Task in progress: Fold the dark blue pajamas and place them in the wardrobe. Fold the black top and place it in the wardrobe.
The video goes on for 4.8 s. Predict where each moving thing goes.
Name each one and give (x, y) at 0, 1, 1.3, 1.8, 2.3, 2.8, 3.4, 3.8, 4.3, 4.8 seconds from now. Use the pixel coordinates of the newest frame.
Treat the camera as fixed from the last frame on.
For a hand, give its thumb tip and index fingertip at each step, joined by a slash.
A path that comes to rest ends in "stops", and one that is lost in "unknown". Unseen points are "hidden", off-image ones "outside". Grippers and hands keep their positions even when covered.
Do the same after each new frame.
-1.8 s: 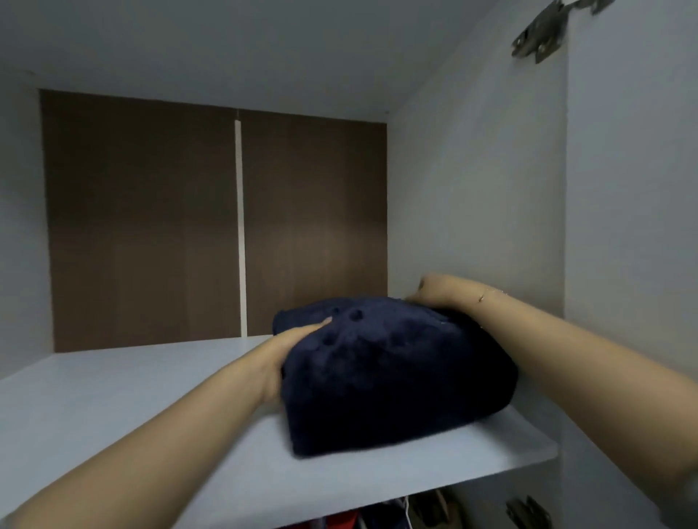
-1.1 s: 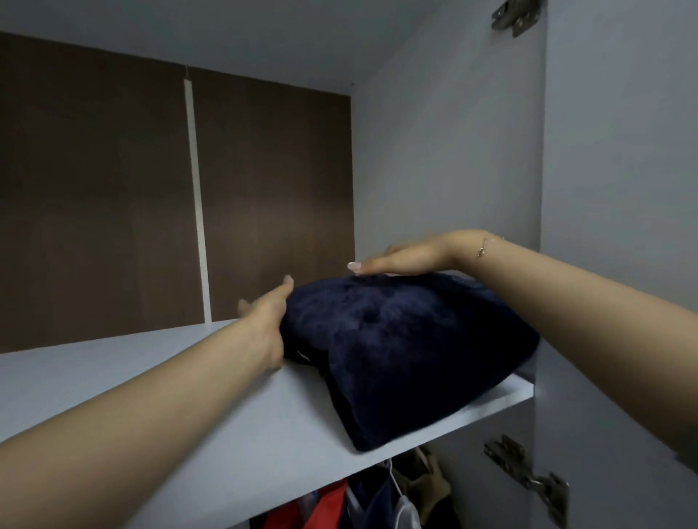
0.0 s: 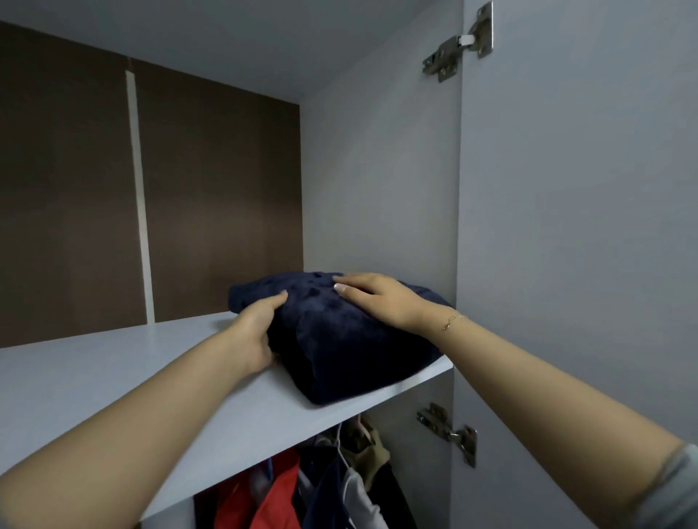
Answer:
dark blue fleece pajamas: (344, 333) outside hidden hidden hidden hidden hidden hidden hidden hidden

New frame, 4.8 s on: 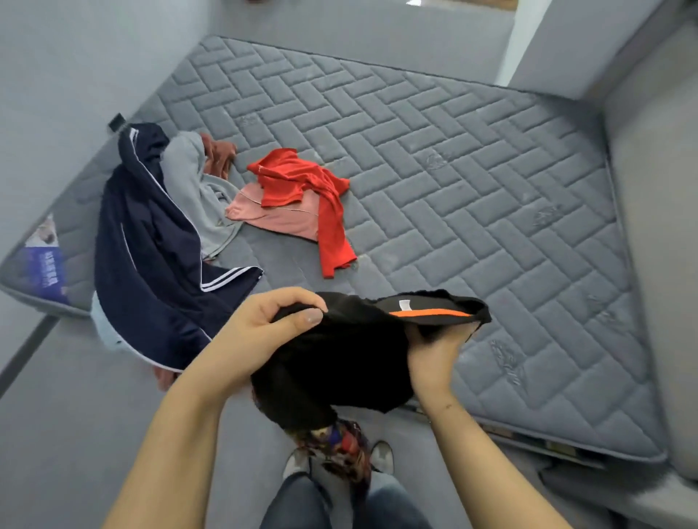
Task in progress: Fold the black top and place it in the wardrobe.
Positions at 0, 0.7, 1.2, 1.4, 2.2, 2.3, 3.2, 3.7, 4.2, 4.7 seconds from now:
black top with teddy bear print: (347, 360) (401, 385) outside outside (468, 244) (460, 254) (446, 284) (441, 283) (440, 283) (449, 283)
left hand: (321, 315)/(329, 317) (341, 257)/(367, 243) (623, 204)/(627, 230) outside (392, 255)/(380, 256) (390, 276)/(373, 279) (368, 320)/(366, 327) (465, 333)/(461, 311) (508, 368)/(510, 356) (522, 267)/(522, 261)
right hand: (404, 320)/(441, 301) (640, 337)/(625, 325) outside outside (435, 221)/(429, 215) (441, 253)/(435, 249) (495, 330)/(494, 346) (543, 333)/(534, 333) (576, 366)/(572, 371) (565, 291)/(564, 282)

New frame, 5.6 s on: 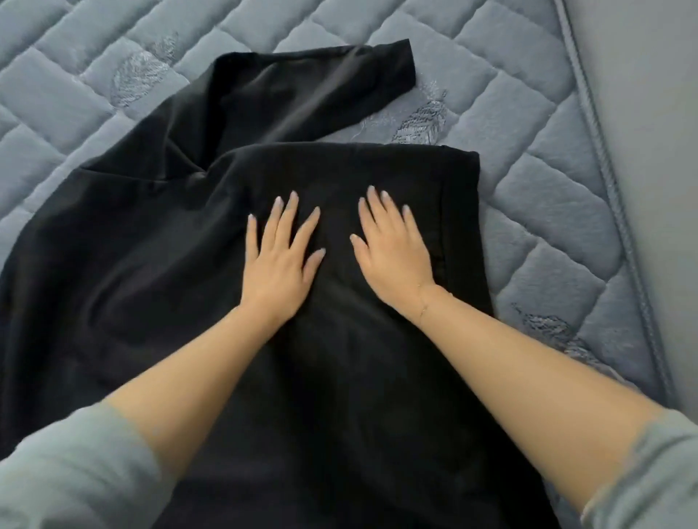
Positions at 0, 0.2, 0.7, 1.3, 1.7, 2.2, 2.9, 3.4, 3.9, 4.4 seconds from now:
black top with teddy bear print: (273, 338) (273, 338) (273, 338) (260, 329) (248, 330) (248, 330) (248, 330) (248, 346) (248, 356) (232, 350)
left hand: (320, 248)/(311, 208) (292, 228)/(274, 188) (178, 180)/(166, 154) (103, 135)/(76, 127) (235, 213)/(217, 183) (232, 212)/(215, 183) (353, 431)/(344, 378) (417, 505)/(418, 445) outside (208, 506)/(206, 499)
right hand: (359, 234)/(366, 195) (367, 237)/(385, 194) (295, 214)/(310, 180) (297, 217)/(310, 181) (300, 211)/(305, 175) (373, 216)/(400, 184) (490, 440)/(534, 423) (511, 472)/(535, 465) outside (540, 443)/(523, 445)

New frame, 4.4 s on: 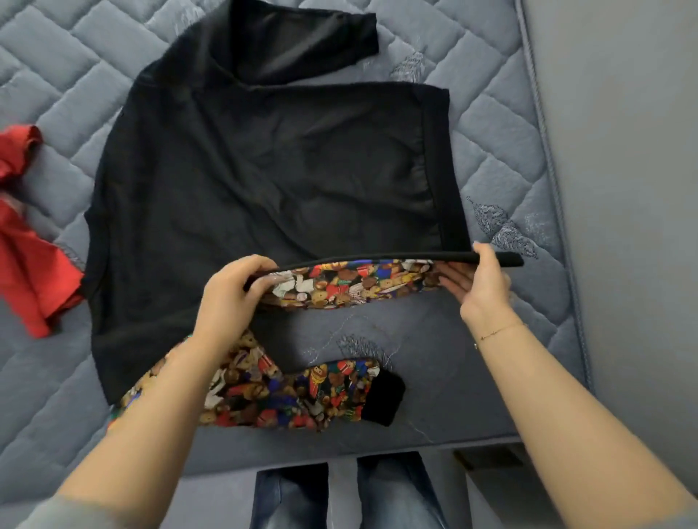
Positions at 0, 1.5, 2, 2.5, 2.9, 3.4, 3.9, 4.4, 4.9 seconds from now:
black top with teddy bear print: (278, 213) (266, 196) (236, 201) (229, 191) (242, 197) (260, 191) (261, 193) (268, 198) (270, 194)
left hand: (277, 278)/(276, 271) (313, 256)/(318, 234) (126, 335)/(105, 283) (89, 249)/(103, 252) (97, 317)/(82, 316) (98, 292)/(83, 303) (58, 246)/(51, 245) (135, 273)/(117, 257) (213, 273)/(209, 268)
right hand: (470, 245)/(461, 252) (356, 275)/(350, 269) (257, 316)/(255, 326) (191, 144)/(210, 134) (246, 298)/(248, 299) (298, 286)/(286, 296) (300, 233)/(300, 229) (311, 240)/(310, 244) (408, 228)/(404, 222)

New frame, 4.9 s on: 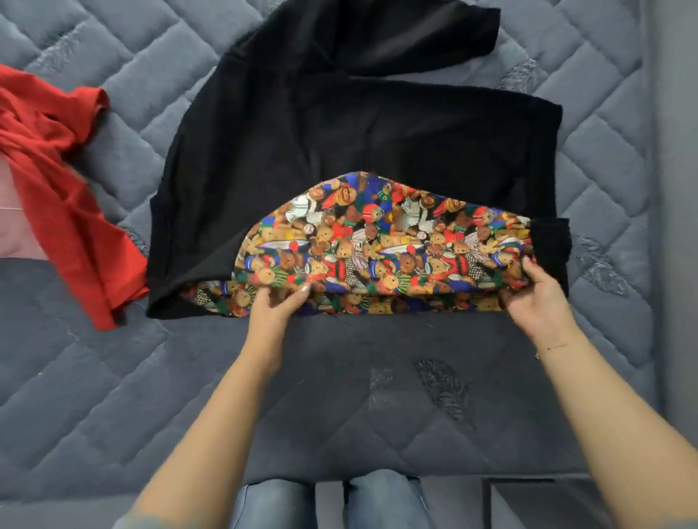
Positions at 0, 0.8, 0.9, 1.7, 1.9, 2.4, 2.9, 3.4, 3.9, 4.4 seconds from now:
black top with teddy bear print: (354, 196) (355, 194) (354, 194) (364, 319) (366, 325) (366, 325) (371, 329) (364, 365) (366, 378) (358, 362)
left hand: (307, 285)/(296, 276) (242, 267)/(264, 270) (238, 266)/(262, 269) (272, 464)/(286, 461) (356, 457)/(366, 457) (427, 248)/(419, 224) (424, 241)/(403, 228) (415, 389)/(424, 380) (407, 347)/(419, 337) (278, 268)/(273, 256)
right hand: (517, 259)/(506, 249) (500, 267)/(484, 271) (506, 271)/(489, 272) (486, 468)/(477, 459) (483, 455)/(474, 451) (523, 280)/(516, 268) (523, 252)/(537, 246) (572, 409)/(558, 387) (500, 382)/(490, 357) (397, 224)/(413, 232)

